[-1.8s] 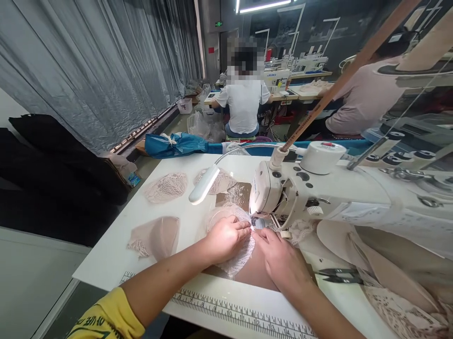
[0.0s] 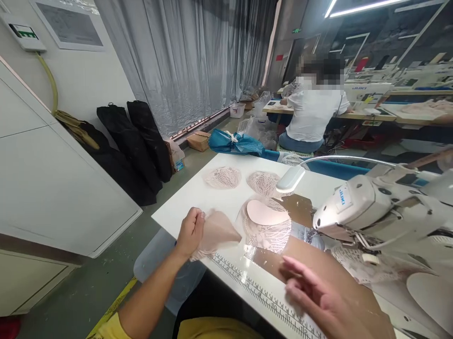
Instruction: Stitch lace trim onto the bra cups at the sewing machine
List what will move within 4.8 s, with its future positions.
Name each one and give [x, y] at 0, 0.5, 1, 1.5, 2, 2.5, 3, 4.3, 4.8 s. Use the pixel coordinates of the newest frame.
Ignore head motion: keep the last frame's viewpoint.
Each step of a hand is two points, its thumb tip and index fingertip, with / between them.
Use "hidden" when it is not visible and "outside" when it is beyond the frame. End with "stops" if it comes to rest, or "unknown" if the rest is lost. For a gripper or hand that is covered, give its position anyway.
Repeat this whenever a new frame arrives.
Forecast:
beige lace bra cup with oval pad: [266, 224] [264, 225] [221, 214] stops
beige lace bra cup with loose trim: [214, 234] [331, 313] [311, 313] [292, 312] [300, 321] [298, 306] [337, 317] [308, 321] [254, 221]
left hand: [203, 213]/[204, 222] [278, 248]/[276, 241] [256, 296]/[271, 250] [281, 336]/[309, 280] [273, 312]/[284, 295] [254, 248]/[272, 255] outside/[275, 337] [318, 290]/[307, 294] [266, 202]/[259, 209]
right hand: [288, 284]/[283, 258] [337, 307]/[319, 281] unknown

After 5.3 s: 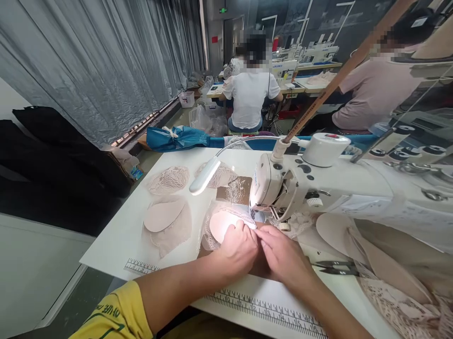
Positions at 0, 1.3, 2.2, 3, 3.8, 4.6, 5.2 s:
beige lace bra cup with loose trim: [226, 228] [231, 219] [225, 255] [236, 270] [240, 262] stops
left hand: [261, 244]/[260, 250] [245, 220]/[251, 211] [225, 229]/[219, 223] [229, 233]/[219, 227] [237, 263]/[246, 228] [240, 283]/[246, 227] [250, 247]/[253, 233]
right hand: [266, 237]/[253, 237] [270, 239]/[252, 226] [258, 253]/[245, 250] [247, 248]/[252, 256] [256, 247]/[253, 236] [244, 284]/[253, 269] [252, 249]/[253, 236]

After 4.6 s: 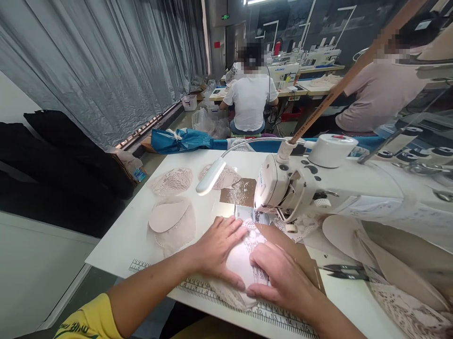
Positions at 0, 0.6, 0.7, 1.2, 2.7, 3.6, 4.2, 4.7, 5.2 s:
beige lace bra cup with loose trim: [241, 264] [241, 264] [241, 262] [234, 249] [232, 245] [230, 243] [230, 242] stops
left hand: [245, 286]/[251, 229] [255, 248]/[258, 234] [254, 247]/[259, 231] [244, 238]/[257, 222] [247, 256]/[258, 254] [245, 255]/[260, 246] [246, 248]/[258, 237] [242, 241]/[249, 238] [243, 240]/[256, 229]
right hand: [249, 286]/[259, 272] [257, 251]/[259, 238] [260, 247]/[260, 231] [259, 243]/[258, 229] [278, 277]/[259, 263] [289, 269]/[263, 251] [285, 266]/[263, 252] [285, 266]/[262, 251] [282, 262]/[261, 248]

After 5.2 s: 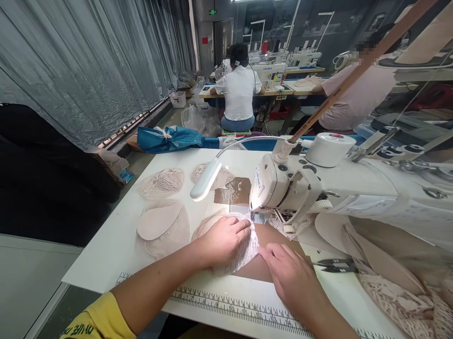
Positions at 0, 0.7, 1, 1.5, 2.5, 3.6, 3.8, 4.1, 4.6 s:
beige lace bra cup with loose trim: [226, 242] [224, 223] [226, 214] [228, 206] [227, 243] [227, 241] [228, 237] [229, 229] [231, 220]
left hand: [239, 242]/[252, 229] [239, 230]/[252, 223] [240, 221]/[251, 216] [240, 223]/[251, 219] unknown
right hand: [279, 262]/[258, 249] [272, 248]/[255, 240] [271, 239]/[253, 226] [270, 236]/[252, 222] [266, 237]/[252, 228] stops

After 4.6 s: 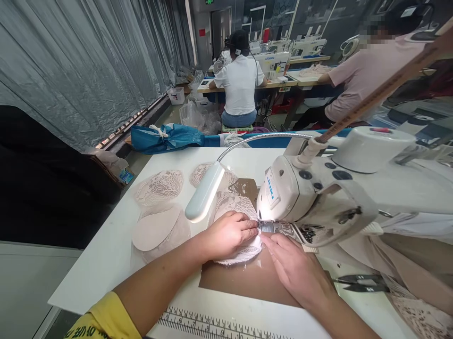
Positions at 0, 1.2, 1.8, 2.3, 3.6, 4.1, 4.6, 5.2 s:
beige lace-covered bra cup: [212, 176] [212, 176] [212, 176] hidden [200, 171] stops
left hand: [250, 240]/[261, 231] [254, 244]/[260, 232] [236, 208]/[238, 202] unknown
right hand: [277, 248]/[260, 235] [277, 247]/[259, 234] [278, 252]/[259, 240] [278, 253]/[259, 243] [279, 249]/[262, 234] [270, 251]/[260, 238] [265, 255]/[257, 252] [275, 254]/[260, 246]

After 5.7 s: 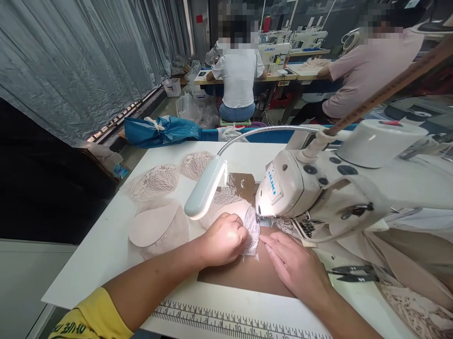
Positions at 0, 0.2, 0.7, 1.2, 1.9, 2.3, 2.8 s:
left hand: [246, 240]/[239, 243] [247, 240]/[238, 244] [247, 240]/[240, 243] [247, 240]/[241, 243] [253, 242]/[259, 237] [255, 237]/[259, 228] [250, 237]/[257, 231]

